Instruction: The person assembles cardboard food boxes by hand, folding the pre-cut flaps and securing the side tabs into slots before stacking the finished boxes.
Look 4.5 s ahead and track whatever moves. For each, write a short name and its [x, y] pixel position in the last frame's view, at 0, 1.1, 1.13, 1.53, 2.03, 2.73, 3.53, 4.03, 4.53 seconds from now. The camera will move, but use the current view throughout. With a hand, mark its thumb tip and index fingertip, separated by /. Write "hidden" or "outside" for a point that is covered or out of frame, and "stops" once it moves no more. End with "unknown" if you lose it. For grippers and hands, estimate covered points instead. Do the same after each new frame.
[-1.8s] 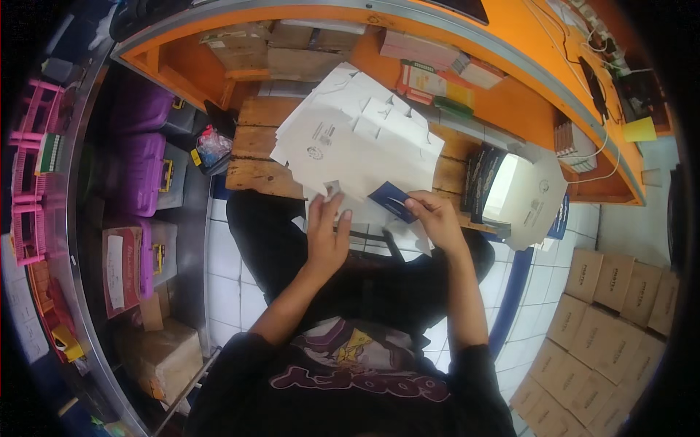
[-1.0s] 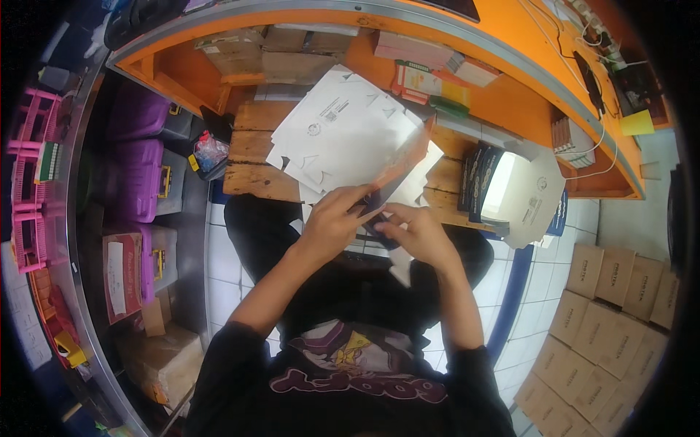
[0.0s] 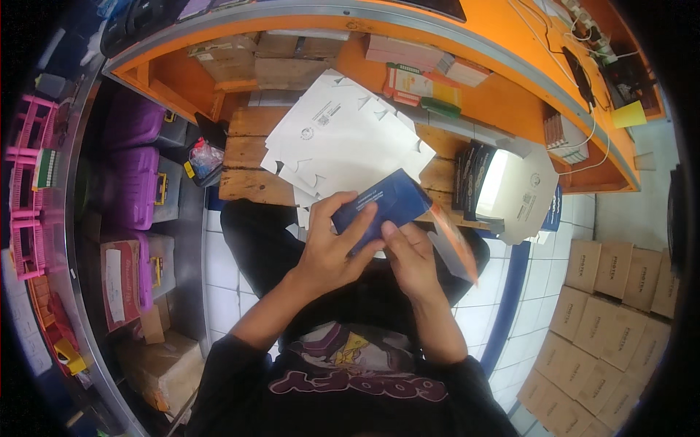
blue and orange cardboard food box: [402, 213] [399, 215] [400, 214] [393, 209] [389, 210] [408, 189] [527, 196] [517, 190] [517, 190]
blue and orange cardboard food box: [350, 140] [350, 140] [350, 140] [350, 140] [350, 140] [350, 140] [350, 140] [350, 140] [340, 156]
left hand: [381, 252]/[376, 205] [344, 247]/[348, 219] [342, 250]/[349, 223] [337, 243]/[335, 237] [331, 231]/[327, 223] [363, 250]/[364, 248] [391, 256]/[403, 241] [362, 258]/[367, 247] [348, 268]/[350, 260]
right hand: [390, 223]/[375, 211] [390, 269]/[379, 257] [392, 266]/[381, 256] [382, 249]/[386, 251] [398, 253]/[401, 248] [401, 253]/[404, 252] [504, 237]/[502, 235] [399, 230]/[407, 200] [352, 212]/[356, 196]

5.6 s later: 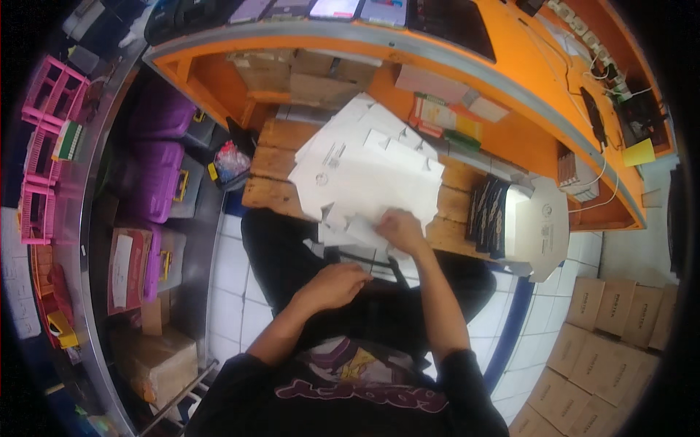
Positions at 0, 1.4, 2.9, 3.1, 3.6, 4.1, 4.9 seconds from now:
blue and orange cardboard food box: [370, 186] [411, 185] [458, 230] [453, 235] [438, 232] [432, 257] [399, 240]
left hand: [360, 286]/[368, 279] [366, 228]/[376, 222] [392, 250]/[404, 225] [392, 258]/[407, 227] [393, 258]/[392, 219] [370, 301]/[377, 207] [338, 279]/[347, 261]
right hand: [376, 230]/[383, 223] [390, 231]/[391, 225] [424, 232]/[405, 213] [417, 253]/[400, 234] [401, 246]/[393, 234] [426, 265]/[412, 241] [384, 291]/[374, 278]

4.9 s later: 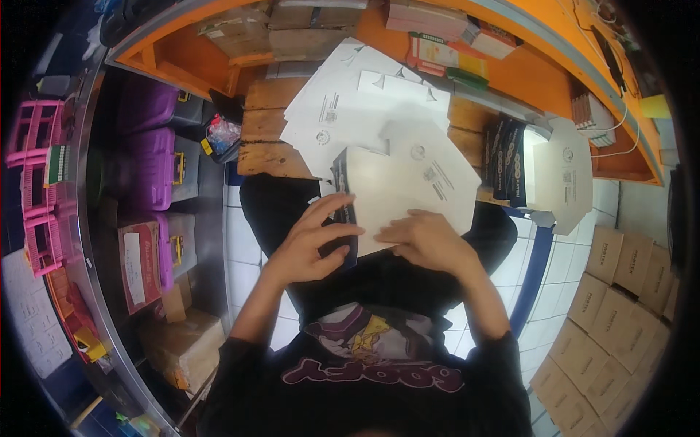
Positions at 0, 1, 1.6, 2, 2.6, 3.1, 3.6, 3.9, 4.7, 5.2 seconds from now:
blue and orange cardboard food box: [402, 197] [406, 183] [442, 170] [581, 170] [563, 166] stops
blue and orange cardboard food box: [366, 120] [366, 120] [366, 120] [366, 120] [366, 120] [366, 120] [366, 120] [380, 132] [397, 137] [424, 171]
left hand: [344, 242]/[351, 221] [341, 205]/[334, 199] [391, 231]/[389, 228] [411, 239]/[422, 226] [378, 222]/[391, 204] [378, 216]/[388, 204] [370, 225]/[375, 214] [370, 240]/[373, 231] [386, 197]/[391, 190] [409, 249]/[417, 219]
right hand: [397, 249]/[385, 236] [427, 229]/[431, 217] [426, 230]/[426, 219] [527, 202]/[525, 179] [535, 204]/[533, 177] [519, 197]/[525, 185] [414, 206]/[421, 174] [397, 189]/[399, 172] [407, 197]/[405, 184] [460, 163]/[448, 148]

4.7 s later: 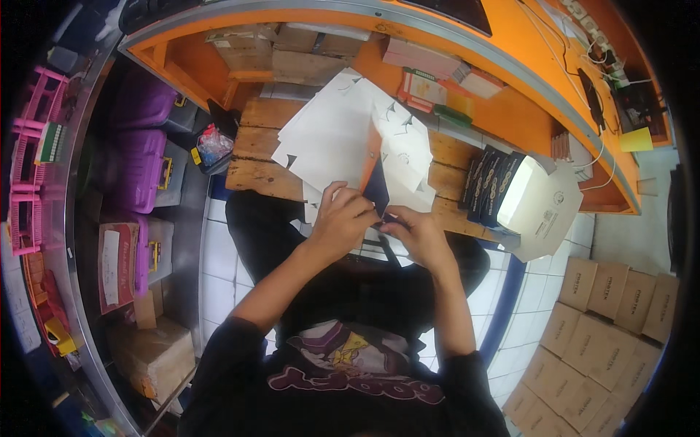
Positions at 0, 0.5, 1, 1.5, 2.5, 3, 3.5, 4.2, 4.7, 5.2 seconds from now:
blue and orange cardboard food box: [388, 169] [429, 198] [427, 223] [427, 234] [393, 213] [390, 220] [391, 210] [409, 188] [527, 205] [546, 201]
left hand: [369, 223]/[374, 217] [390, 271]/[399, 244] [385, 241]/[387, 209] [386, 253]/[372, 206] [340, 242]/[355, 225] [341, 256]/[352, 242] [347, 242]/[346, 235] [373, 245]/[371, 240] [392, 258]/[402, 244] [383, 255]/[388, 236]
right hand: [389, 225]/[388, 213] [441, 196]/[431, 182] [393, 227]/[381, 218] [401, 241]/[398, 209] [371, 286]/[362, 245] [378, 260]/[381, 258] [379, 250]/[387, 254] [413, 245]/[410, 237] [475, 250]/[472, 234] [522, 241]/[523, 235]

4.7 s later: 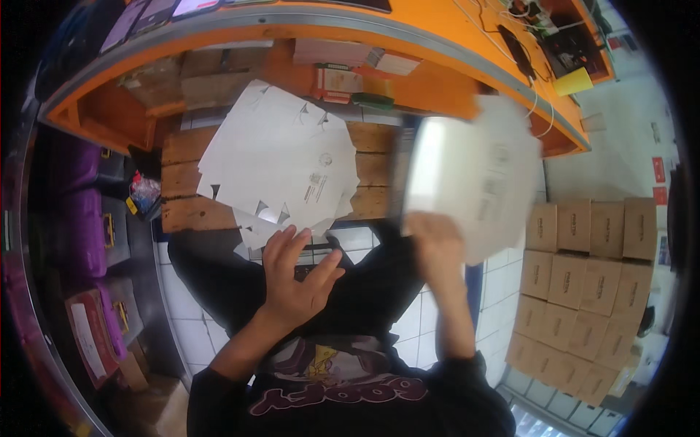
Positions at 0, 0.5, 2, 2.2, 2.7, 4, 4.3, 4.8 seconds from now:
blue and orange cardboard food box: [465, 180] [491, 168] [484, 170] stops
bunch of flat white box blanks: [280, 158] [280, 158] [279, 160] [291, 163] [295, 178] [288, 171] stops
left hand: [334, 268]/[337, 253] [324, 267]/[323, 247] [213, 184]/[204, 177] [223, 204]/[217, 194] [225, 193]/[219, 175] [257, 242]/[249, 218] [260, 234]/[259, 223] [259, 211]/[259, 208]
right hand: [422, 236]/[414, 221] [473, 211]/[472, 205] [334, 190]/[350, 184] [346, 195]/[354, 186] [375, 190]/[380, 170] [293, 218]/[293, 208] [290, 216]/[293, 204] [328, 217]/[321, 196]

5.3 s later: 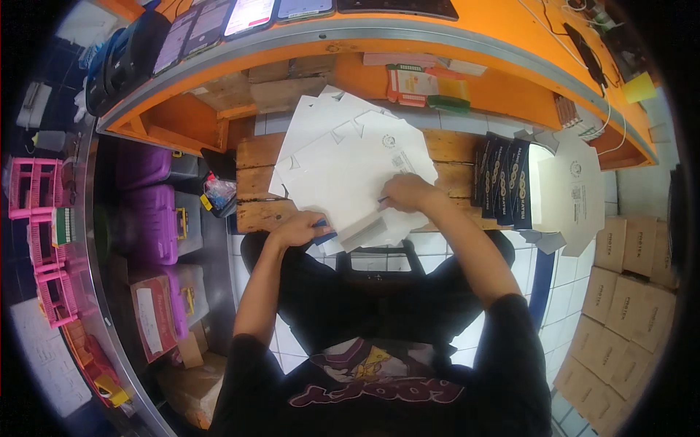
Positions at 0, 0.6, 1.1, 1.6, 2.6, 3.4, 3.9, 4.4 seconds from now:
bunch of flat white box blanks: [355, 177] [370, 175] [407, 185] [382, 192] [363, 172] [365, 169] [366, 181] [358, 191]
left hand: [330, 230]/[329, 226] [331, 228]/[332, 229] [341, 226]/[319, 198] [312, 206]/[304, 187] [351, 230]/[342, 202] [360, 203]/[358, 200] [355, 226]/[354, 217] [300, 207]/[290, 197]
right hand: [387, 207]/[387, 199] [427, 225]/[447, 210] [461, 231]/[457, 217] [433, 205]/[436, 195] [396, 212]/[395, 204] [427, 223]/[422, 195] [415, 217]/[416, 204] [412, 199]/[432, 187]

